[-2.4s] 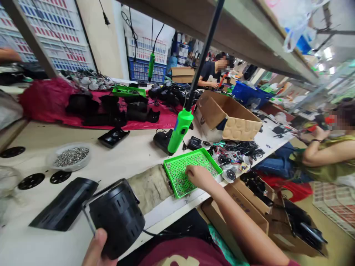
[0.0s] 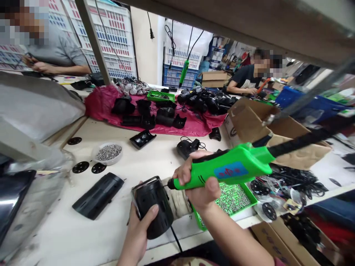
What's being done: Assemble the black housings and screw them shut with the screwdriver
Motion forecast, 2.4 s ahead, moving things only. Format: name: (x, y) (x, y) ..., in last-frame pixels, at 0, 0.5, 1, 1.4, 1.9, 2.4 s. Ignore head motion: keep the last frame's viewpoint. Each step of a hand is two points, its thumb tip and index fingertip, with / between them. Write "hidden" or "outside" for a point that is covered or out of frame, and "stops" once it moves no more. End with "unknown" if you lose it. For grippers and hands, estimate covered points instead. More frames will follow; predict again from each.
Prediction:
black cylindrical housing with bracket and cord: (153, 207) (153, 205) (153, 204) (154, 203) (152, 205) (146, 201)
green electric screwdriver: (223, 168) (221, 170) (254, 184) (207, 166) (192, 166) (225, 172)
right hand: (208, 177)/(192, 156) (202, 183)/(187, 166) (237, 211)/(202, 175) (178, 188)/(164, 170) (178, 182)/(164, 165) (237, 190)/(205, 163)

